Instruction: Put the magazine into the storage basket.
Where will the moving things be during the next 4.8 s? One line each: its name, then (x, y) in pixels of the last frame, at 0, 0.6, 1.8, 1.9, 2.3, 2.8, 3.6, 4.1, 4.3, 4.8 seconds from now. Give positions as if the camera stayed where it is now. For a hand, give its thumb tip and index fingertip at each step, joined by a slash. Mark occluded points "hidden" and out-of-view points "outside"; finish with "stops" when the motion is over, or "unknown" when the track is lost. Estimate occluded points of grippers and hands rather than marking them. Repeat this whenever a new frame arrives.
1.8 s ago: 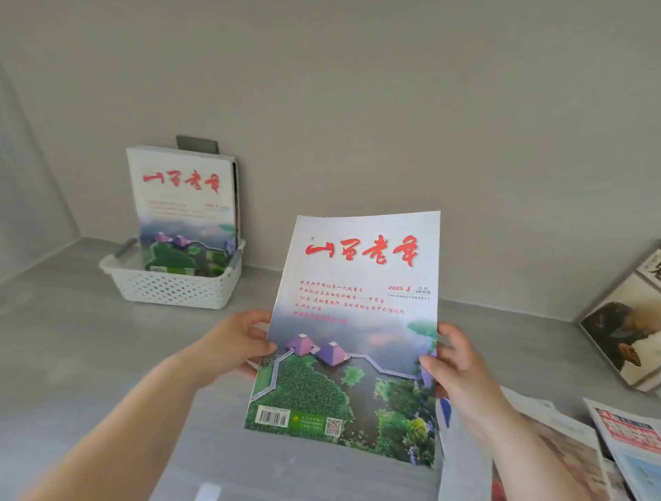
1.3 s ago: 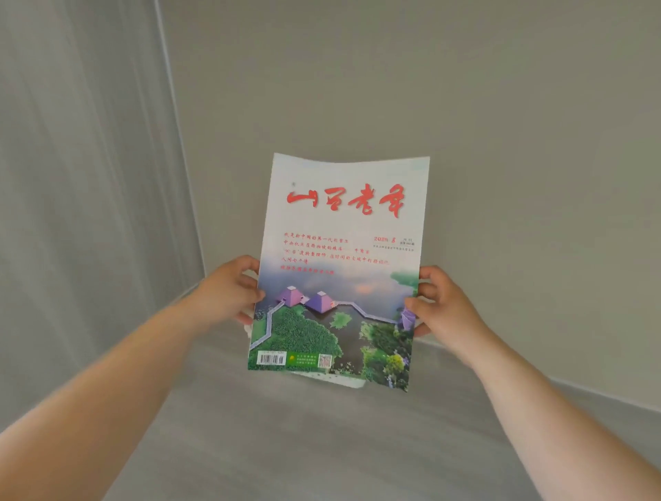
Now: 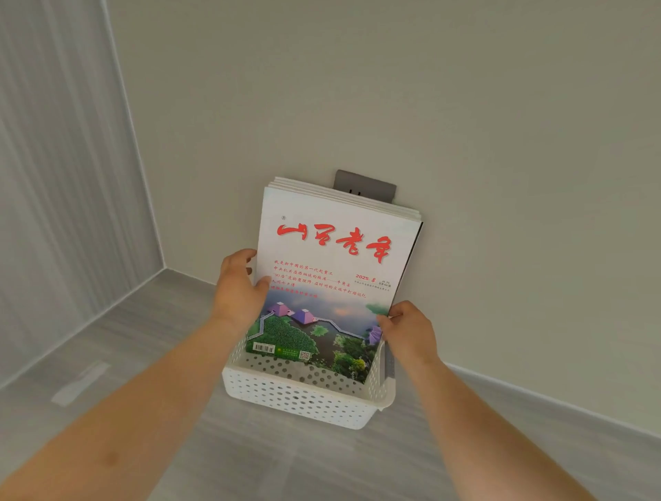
white magazine with red calligraphy and lake cover: (325, 284) (318, 273) (318, 273) (318, 273) (318, 273) (318, 273) (318, 273) hidden hidden hidden
magazine with red painting and teal strip: outside outside outside outside outside outside (369, 254) (324, 275) (322, 291) (321, 283)
left hand: (264, 274)/(254, 251) (415, 426)/(449, 440) outside outside outside outside (275, 289)/(283, 274) (249, 289)/(252, 280) (255, 303)/(258, 295) (256, 289)/(249, 272)
right hand: (382, 315)/(385, 316) (512, 463)/(522, 491) unknown

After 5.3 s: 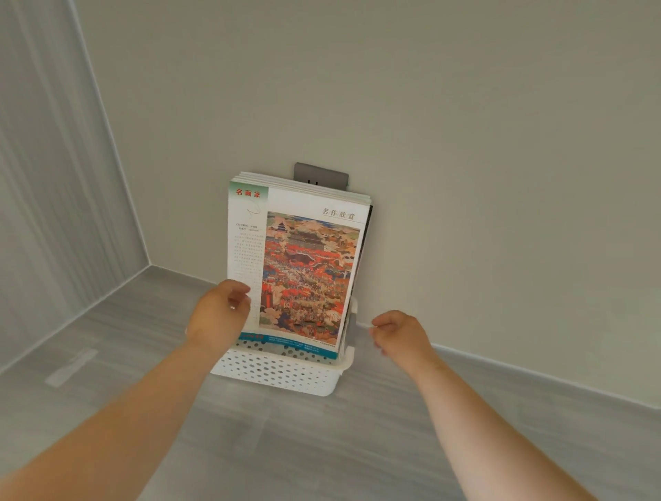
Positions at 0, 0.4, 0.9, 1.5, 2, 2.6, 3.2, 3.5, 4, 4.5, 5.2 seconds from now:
white NBA magazine: outside outside outside outside outside outside (350, 358) (287, 222) (295, 252) (284, 263) (291, 273)
left hand: (243, 296)/(247, 287) outside outside outside outside outside (231, 338)/(240, 301) (178, 207)/(175, 180) (219, 235)/(216, 223) (214, 250)/(212, 239) (223, 263)/(218, 250)
right hand: (372, 327)/(366, 324) outside outside outside outside outside (450, 377)/(446, 375) (370, 243)/(363, 228) (351, 272)/(347, 268) (339, 284)/(335, 277) (347, 299)/(350, 297)

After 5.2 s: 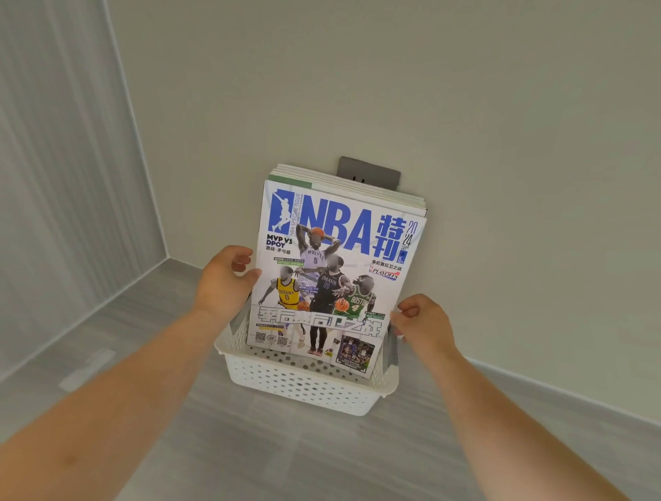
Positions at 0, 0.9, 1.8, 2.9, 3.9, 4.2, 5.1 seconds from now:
white NBA magazine: (328, 279) (341, 208) stops
black-bordered magazine with girl and pointing hands: hidden hidden hidden hidden outside outside (344, 244)
left hand: (255, 266)/(249, 251) outside outside outside outside outside (258, 219)/(260, 216)
right hand: (389, 311)/(395, 310) outside unknown

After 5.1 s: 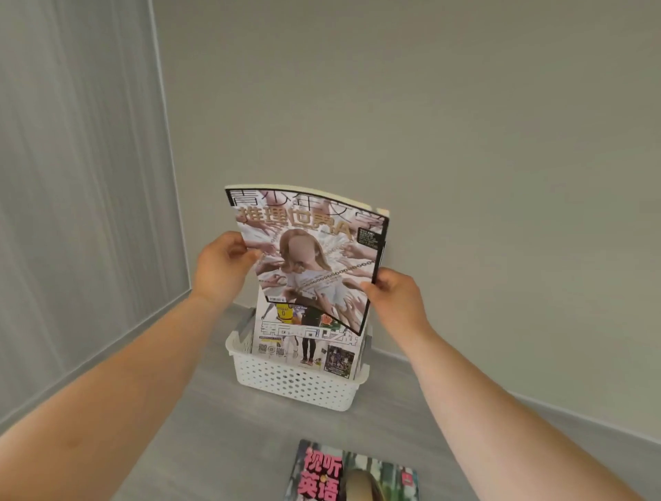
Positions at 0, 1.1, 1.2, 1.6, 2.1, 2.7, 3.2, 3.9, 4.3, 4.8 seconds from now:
black-bordered magazine with girl and pointing hands: (310, 260) (313, 313) (313, 313) (313, 313) (313, 313) (313, 313) (313, 313) (313, 313) (313, 313) hidden
English magazine with pink title and woman in blue: (353, 479) (353, 479) (353, 479) outside outside (324, 274) (301, 304) (314, 312) stops
left hand: (257, 247)/(258, 245) (275, 377)/(281, 366) (279, 443)/(285, 424) outside/(285, 489) (302, 488)/(317, 488) (267, 254)/(276, 238) (258, 284)/(266, 282) (284, 332)/(287, 325) outside outside
right hand: (362, 282)/(351, 280) (403, 383)/(398, 368) (426, 439)/(421, 425) outside outside (383, 298)/(377, 294) (344, 320)/(338, 318) (375, 356)/(373, 340) outside unknown

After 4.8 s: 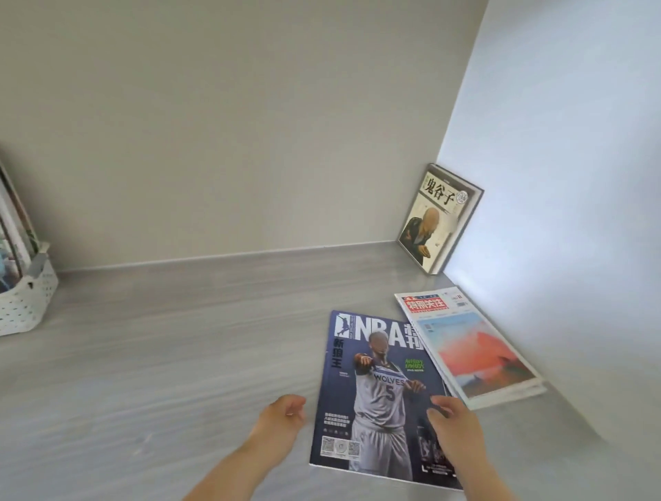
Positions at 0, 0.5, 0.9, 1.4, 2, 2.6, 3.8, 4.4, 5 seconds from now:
dark blue NBA magazine: (382, 393) (380, 394) (379, 390) (304, 335) (32, 295) outside outside outside outside
left hand: (299, 411)/(304, 398) (322, 396)/(333, 402) (339, 389)/(350, 371) (241, 359)/(259, 333) outside outside outside outside (358, 371)/(373, 369)
right hand: (430, 421)/(425, 411) (443, 423)/(442, 405) (447, 419)/(440, 407) (355, 354)/(345, 343) (67, 295)/(43, 289) outside (2, 254)/outside (105, 271)/(100, 267) (472, 363)/(459, 360)

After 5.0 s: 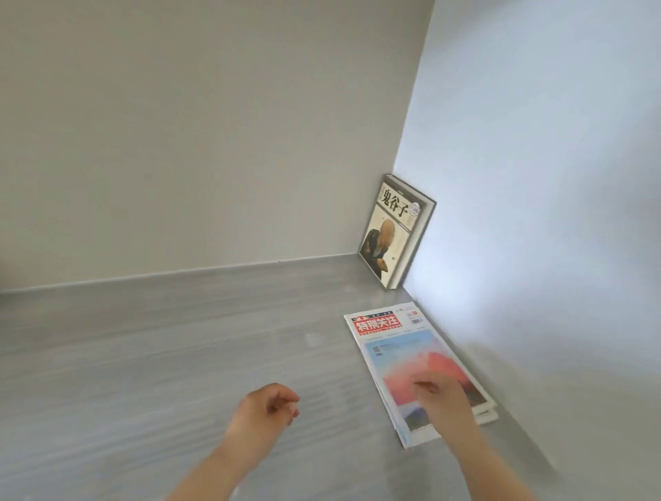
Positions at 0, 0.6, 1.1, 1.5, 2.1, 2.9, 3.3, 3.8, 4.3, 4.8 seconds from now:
Special Focus magazine with red sunset and blue sky: (415, 367) (414, 362) (397, 358) (330, 306) outside outside outside outside outside hidden
left hand: (286, 408)/(297, 407) (390, 383)/(377, 379) (350, 373)/(357, 365) (271, 351)/(278, 343) outside outside outside outside (58, 366)/(57, 361) (339, 397)/(337, 383)
right hand: (415, 392)/(402, 389) (456, 402)/(455, 388) (443, 393)/(446, 376) (379, 329)/(368, 314) (12, 335)/outside outside outside outside (186, 345)/(171, 341) (442, 390)/(436, 378)

